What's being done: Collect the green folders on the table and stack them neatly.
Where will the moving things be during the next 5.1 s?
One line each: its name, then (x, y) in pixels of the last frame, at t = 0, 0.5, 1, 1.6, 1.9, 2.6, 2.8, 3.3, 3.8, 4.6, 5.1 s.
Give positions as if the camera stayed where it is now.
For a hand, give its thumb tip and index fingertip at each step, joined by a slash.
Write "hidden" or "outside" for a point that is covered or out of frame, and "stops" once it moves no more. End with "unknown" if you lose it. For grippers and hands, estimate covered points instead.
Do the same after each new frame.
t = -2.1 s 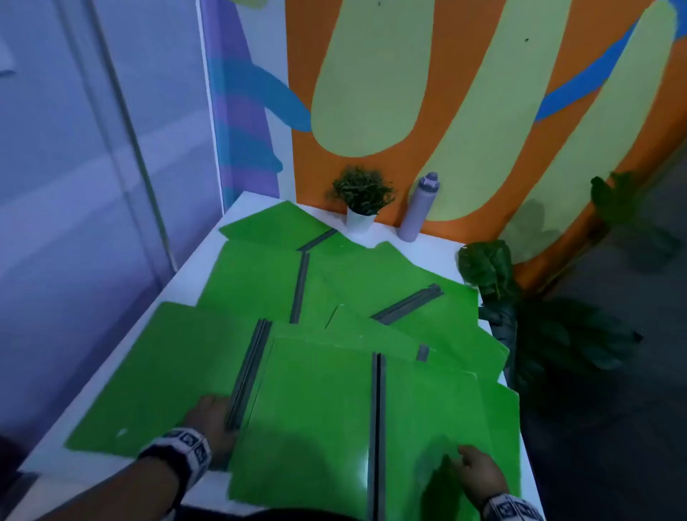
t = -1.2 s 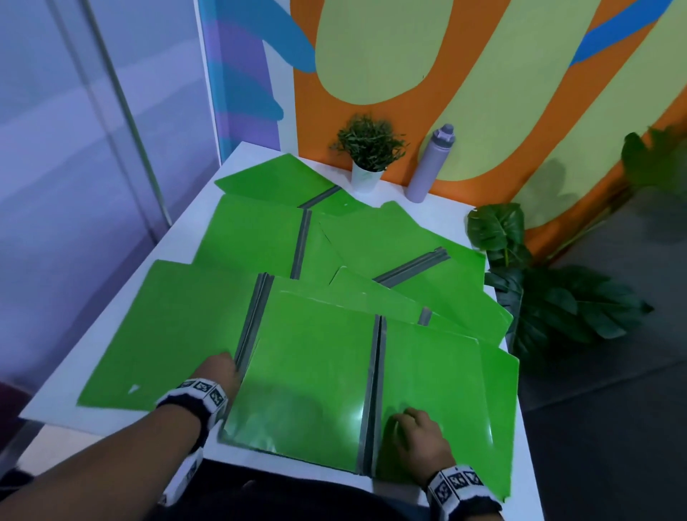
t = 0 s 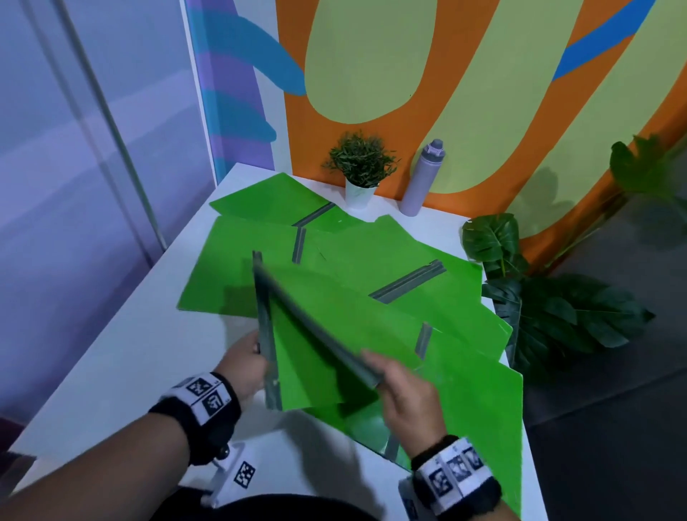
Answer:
green folder with grey spine: (343, 328) (316, 356) (302, 363) (300, 349) (282, 307) hidden hidden hidden hidden hidden hidden
green folder with grey spine: (424, 381) (416, 379) (436, 360) (430, 332) (404, 260) (235, 281) (233, 273) (244, 295) (255, 339) (364, 386) (359, 390)
green folder with grey spine: (295, 263) (295, 263) (295, 263) (295, 263) (295, 263) (295, 263) (295, 263) (295, 263) (275, 433) (257, 395) (223, 352)
green folder with grey spine: (408, 281) (408, 281) (408, 281) (408, 281) (408, 281) (408, 281) (408, 281) (394, 281) (393, 353) (422, 370) (422, 370)
left hand: (267, 373)/(278, 349) (276, 370)/(262, 346) (239, 348)/(242, 347) (237, 340)/(235, 331) (216, 306)/(232, 276) (221, 305)/(192, 298) (199, 294)/(190, 286) (200, 308)/(193, 297) (206, 350)/(198, 325) (258, 434)/(246, 376) (191, 415)/(168, 402)
right hand: (383, 376)/(366, 353) (369, 428)/(366, 396) (449, 430)/(455, 412) (448, 374)/(442, 374) (434, 307)/(451, 304) (334, 334)/(337, 312) (364, 320)/(370, 304) (359, 319)/(360, 303) (356, 418)/(359, 384) (424, 393)/(440, 383) (400, 418)/(416, 410)

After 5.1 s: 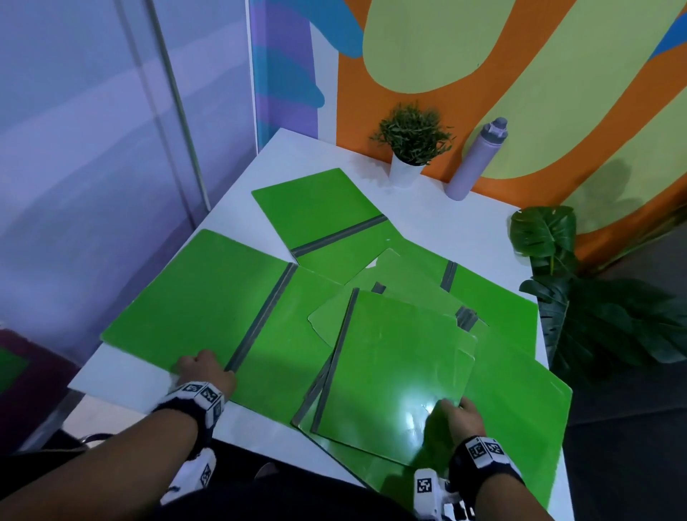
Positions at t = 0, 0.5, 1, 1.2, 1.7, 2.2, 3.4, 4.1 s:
green folder with grey spine: (392, 373) (397, 368) (409, 372) (403, 368) (371, 353) (317, 309) (318, 333) (311, 323)
green folder with grey spine: (261, 319) (267, 293) (303, 251) (314, 260) hidden hidden hidden hidden
green folder with grey spine: (478, 365) (478, 365) (478, 365) (478, 365) (478, 365) (459, 361) (495, 293) (497, 260)
left hand: (232, 376)/(210, 361) (237, 342)/(216, 318) (206, 216)/(223, 204) (217, 230)/(219, 219) (293, 397)/(289, 382) (267, 324)/(254, 310) (277, 344)/(260, 336) (271, 335)/(253, 327)
right hand: (434, 406)/(449, 400) (440, 407)/(463, 391) (456, 407)/(476, 388) (456, 398)/(473, 378) (419, 376)/(445, 358) (389, 405)/(408, 363) (491, 342)/(479, 340) (482, 292)/(477, 290)

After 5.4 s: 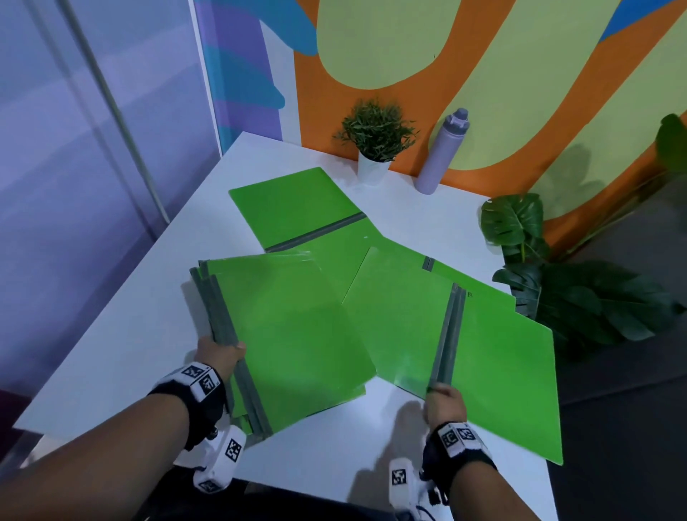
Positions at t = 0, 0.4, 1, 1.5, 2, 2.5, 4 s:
green folder with grey spine: (448, 338) (446, 326) (443, 308) (452, 239) (295, 307) (341, 317) (369, 362)
green folder with grey spine: (453, 342) (451, 330) (448, 311) (455, 242) (290, 314) hidden hidden
green folder with grey spine: (317, 232) (317, 232) (317, 232) (317, 232) (317, 232) (317, 232) (238, 396)
left hand: (240, 351)/(216, 347) (235, 344)/(221, 342) (231, 349)/(214, 346) (231, 345)/(222, 344) (262, 306)/(228, 333) (284, 320)/(283, 298) (257, 360)/(231, 360)

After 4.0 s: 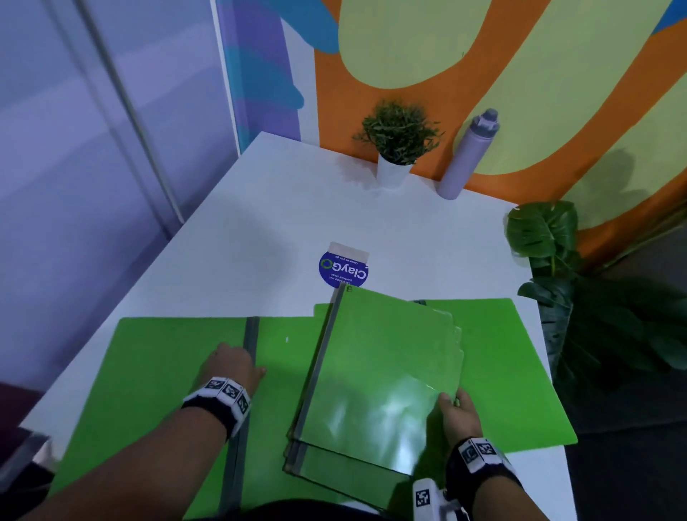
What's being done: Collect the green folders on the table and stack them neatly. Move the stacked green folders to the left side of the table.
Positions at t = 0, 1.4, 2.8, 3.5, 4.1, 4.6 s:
green folder with grey spine: (381, 378) (339, 358) (284, 345) hidden hidden hidden
green folder with grey spine: (242, 408) (316, 429) hidden hidden hidden hidden
green folder with grey spine: (462, 360) (462, 360) (409, 285) (303, 339) (351, 301) (327, 351)
left hand: (264, 369)/(237, 368) (270, 330)/(261, 331) (226, 349)/(205, 352) (276, 327)/(239, 353) (282, 297)/(285, 258) (267, 219)/(276, 221)
right hand: (439, 397)/(447, 390) (407, 394)/(415, 350) (494, 306)/(507, 290) (333, 433)/(311, 406) (405, 331)/(414, 305) (453, 291)/(442, 268)

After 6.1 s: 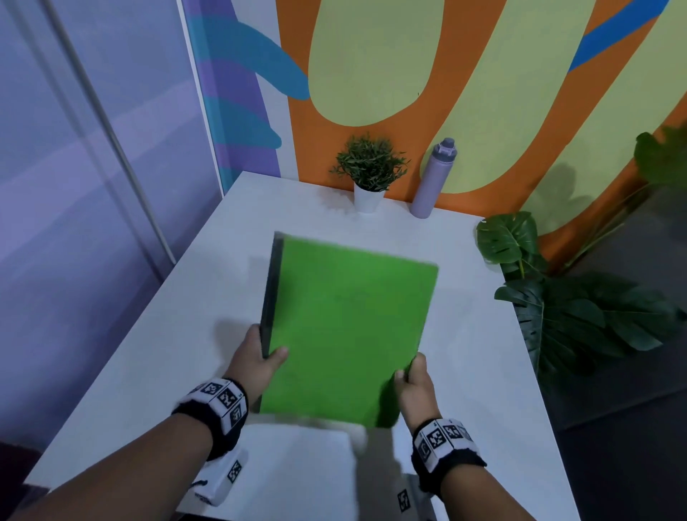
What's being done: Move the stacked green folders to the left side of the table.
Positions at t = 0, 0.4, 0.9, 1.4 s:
green folder with grey spine: (346, 331) (336, 340) (335, 296) (269, 279)
left hand: (286, 347)/(273, 332) (295, 336)/(269, 333) (314, 337)/(306, 335) (255, 311)/(252, 312)
right hand: (400, 373)/(402, 364) (395, 371)/(395, 350) (378, 331)/(387, 318) (360, 358)/(361, 353)

